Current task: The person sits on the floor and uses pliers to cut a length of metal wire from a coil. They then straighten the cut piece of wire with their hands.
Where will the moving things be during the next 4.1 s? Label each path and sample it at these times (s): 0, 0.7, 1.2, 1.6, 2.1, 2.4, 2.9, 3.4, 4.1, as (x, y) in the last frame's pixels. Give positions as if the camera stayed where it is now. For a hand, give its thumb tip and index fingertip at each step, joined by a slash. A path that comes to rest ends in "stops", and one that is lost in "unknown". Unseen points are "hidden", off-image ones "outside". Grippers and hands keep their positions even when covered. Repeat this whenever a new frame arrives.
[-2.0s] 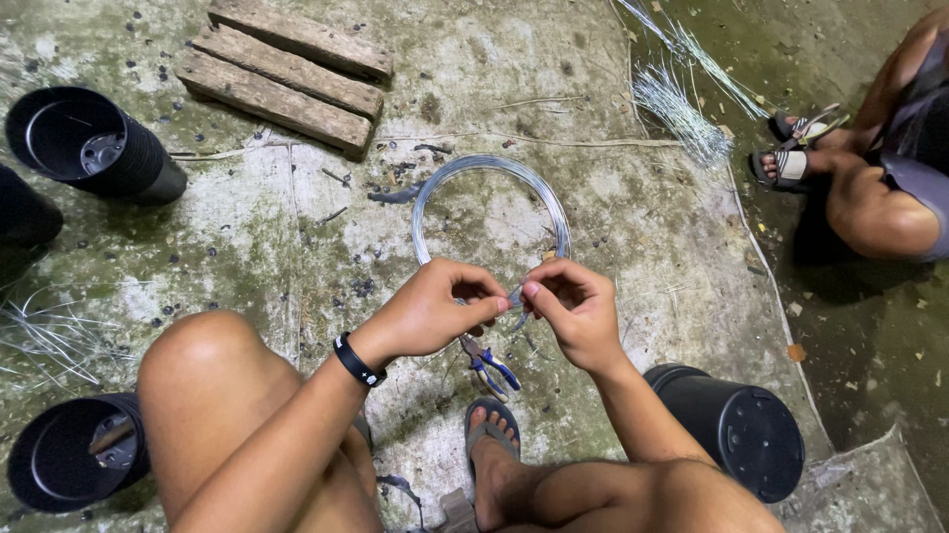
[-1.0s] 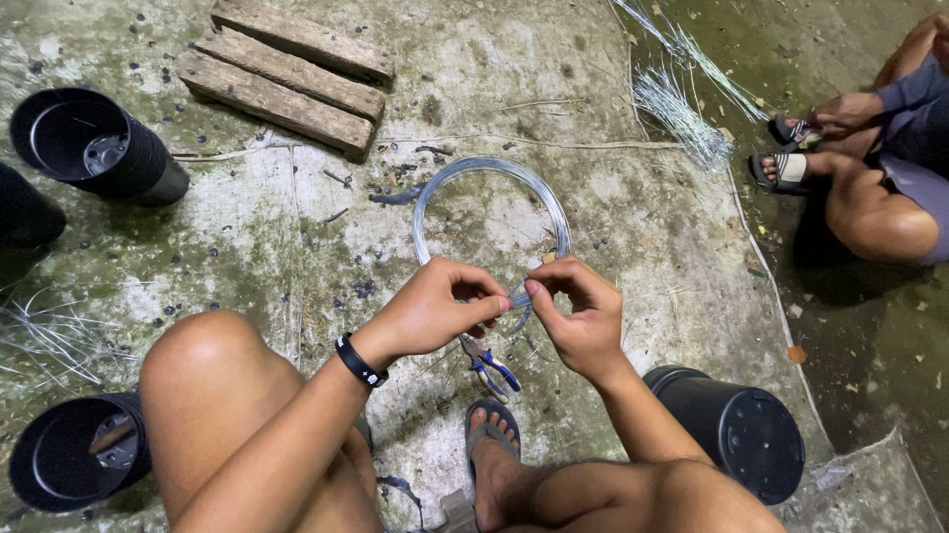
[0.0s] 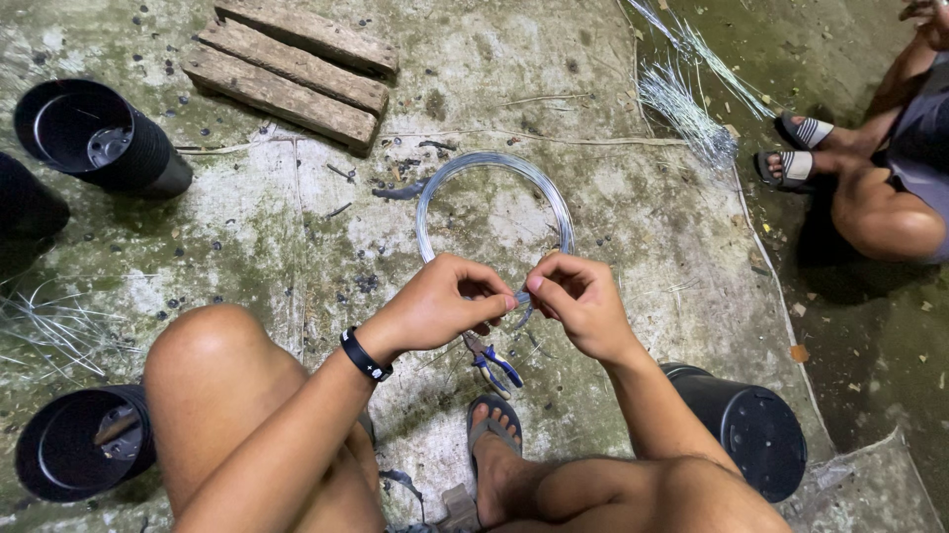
short piece of thin wire: (522, 296) (529, 284) (553, 269) (572, 260) (582, 256) (589, 252) (600, 244) (542, 209) (473, 229)
left hand: (512, 302)/(510, 311) (515, 301)/(520, 304) (522, 296)/(528, 298) (527, 298)/(531, 298) (527, 303)/(531, 297) (525, 305)/(525, 298) (531, 310)/(531, 306) (515, 280)/(518, 278) (472, 239)/(479, 236)
right hand: (533, 283)/(531, 290) (544, 266)/(542, 273) (584, 238)/(582, 246) (615, 224)/(613, 229) (643, 210)/(640, 216) (660, 199)/(657, 205) (676, 182)/(672, 190) (610, 201)/(597, 199) (495, 309)/(496, 300)

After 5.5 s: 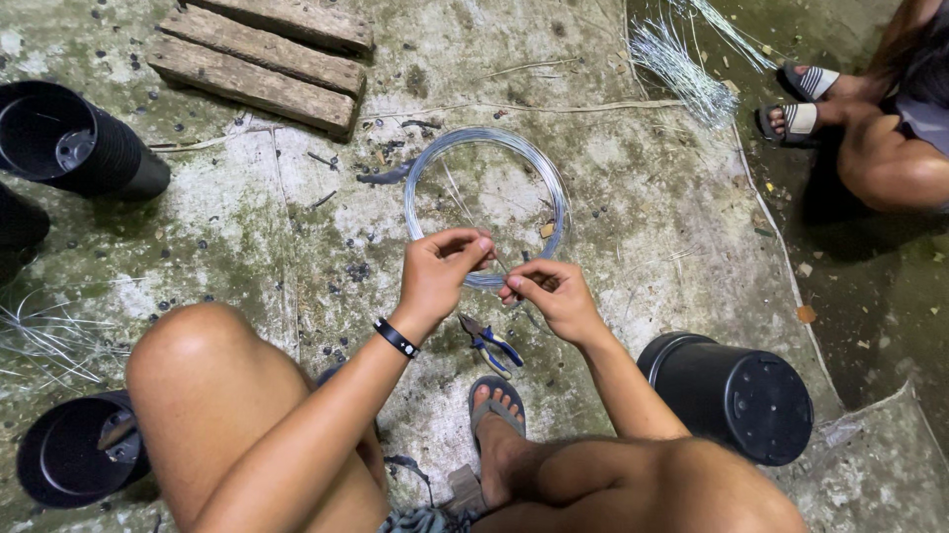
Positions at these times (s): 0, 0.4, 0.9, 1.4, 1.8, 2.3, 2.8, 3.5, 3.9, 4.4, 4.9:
blue-handled pliers: (488, 342) (488, 342) (488, 342) (488, 342) (488, 342) (488, 342) (478, 350) (529, 366) (531, 349) (533, 341) (532, 337)
short piece of thin wire: (474, 227) (465, 224) (474, 241) (506, 292) (502, 303) (489, 302) (487, 304) (501, 310) stops
left hand: (483, 245)/(488, 239) (468, 232)/(474, 226) (467, 239)/(472, 237) (513, 297)/(508, 279) (497, 310)/(488, 311) (497, 299)/(487, 302) (491, 300)/(479, 302) (503, 307)/(491, 310) stops
right hand: (515, 280)/(508, 279) (523, 284)/(516, 284) (529, 288)/(524, 289) (513, 301)/(509, 303) (506, 317)/(501, 319) (506, 360)/(506, 349) (479, 373)/(490, 347) (526, 382)/(519, 372) (525, 366)/(516, 356) (527, 357)/(521, 347) (524, 353)/(519, 349)

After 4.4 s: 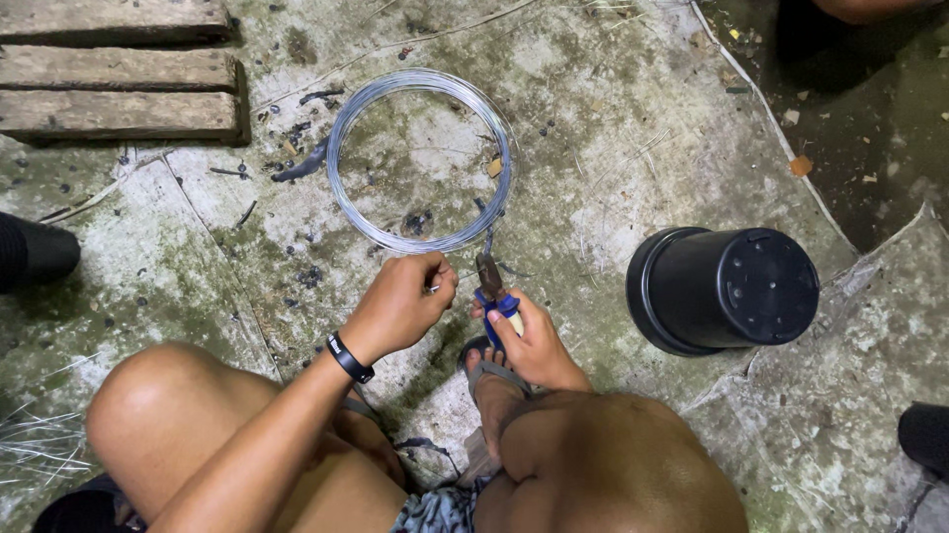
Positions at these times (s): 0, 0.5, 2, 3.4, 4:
left hand: (451, 276)/(444, 281) (447, 276)/(443, 285) (447, 279)/(443, 290) (462, 270)/(457, 270) (483, 278)/(478, 285)

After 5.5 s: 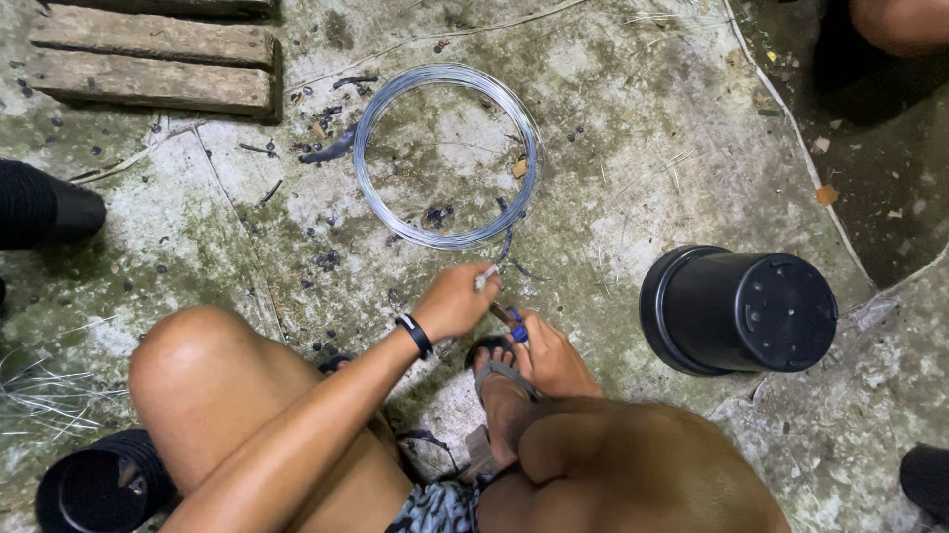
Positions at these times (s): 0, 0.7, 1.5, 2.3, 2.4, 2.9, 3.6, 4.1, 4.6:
short piece of thin wire: (486, 277) (471, 221) (479, 211) (461, 199) (457, 195) (460, 225) (462, 260) (447, 221) hidden
left hand: (498, 283)/(494, 274) (482, 232)/(475, 243) (485, 211)/(487, 216) (468, 203)/(467, 211) (462, 200)/(454, 210) (469, 230)/(459, 235) (471, 268)/(468, 275) (458, 246)/(449, 246) (389, 217)/(383, 250)
right hand: (514, 340)/(519, 321) (502, 337)/(508, 321) (437, 329)/(435, 326) (552, 373)/(543, 363) (584, 356)/(579, 344) (673, 249)/(664, 249) (541, 205)/(541, 212) (564, 183)/(562, 188) (560, 206)/(559, 206)

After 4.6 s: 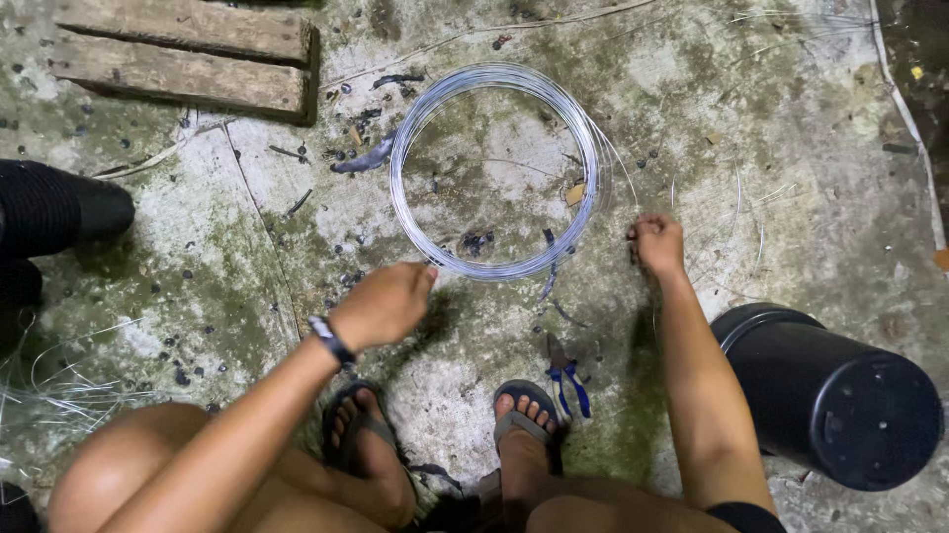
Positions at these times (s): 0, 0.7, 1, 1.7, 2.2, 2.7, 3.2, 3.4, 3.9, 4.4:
coil of silver wire: (495, 172) (495, 172) (495, 172) (495, 172) (495, 172) (495, 172) (494, 181) (496, 187) (501, 197) (495, 197)
left hand: (439, 273)/(429, 306) (461, 381)/(458, 360) (474, 442)/(476, 402) (449, 286)/(458, 273) (409, 219)/(381, 203) (393, 186)/(378, 169) (405, 174)/(388, 155) (410, 174)/(393, 158) (417, 167)/(415, 148) (398, 161)/(393, 155)
right hand: (639, 225)/(638, 224) (627, 276)/(627, 269) (632, 276)/(631, 268) (654, 266)/(655, 251) (654, 251)/(653, 237) (641, 210)/(638, 200) (630, 206)/(628, 197) (631, 210)/(628, 202) (637, 191)/(630, 185) (609, 165)/(601, 161)

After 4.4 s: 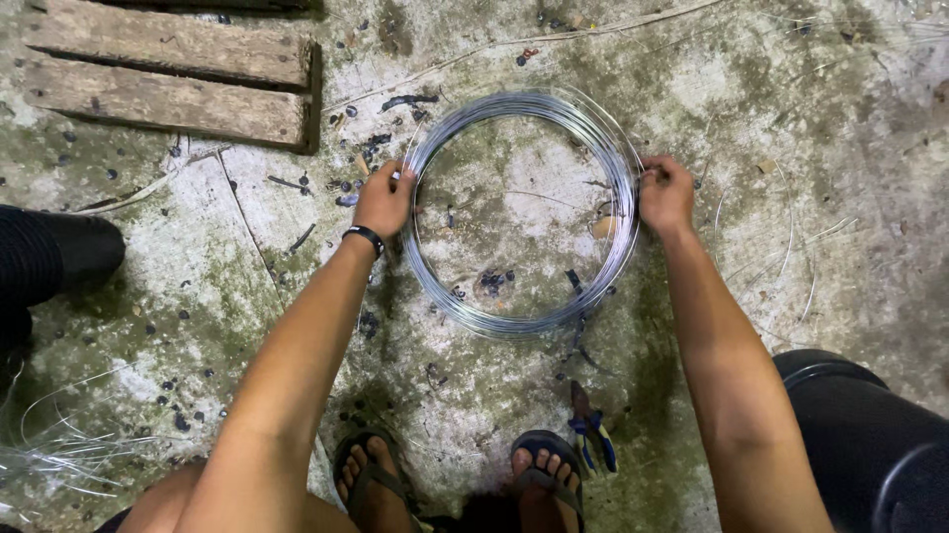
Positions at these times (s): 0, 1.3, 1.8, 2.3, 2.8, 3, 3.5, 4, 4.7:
coil of silver wire: (520, 212) (516, 221) (541, 196) (542, 198) (547, 283) (538, 316) (463, 327) (440, 355) (567, 368)
left hand: (413, 175)/(407, 166) (419, 179)/(417, 176) (460, 130)/(467, 151) (425, 223)/(433, 230) (323, 405)/(345, 388) (294, 456)/(318, 435) (160, 391)/(225, 366) (126, 349)/(195, 339) (202, 211)/(185, 167)
right hand: (651, 170)/(642, 164) (642, 163)/(638, 155) (624, 179)/(661, 158) (681, 175)/(697, 148) (723, 198)/(765, 153) (747, 199)/(763, 173) (738, 242)/(764, 195) (782, 286)/(764, 290) outside

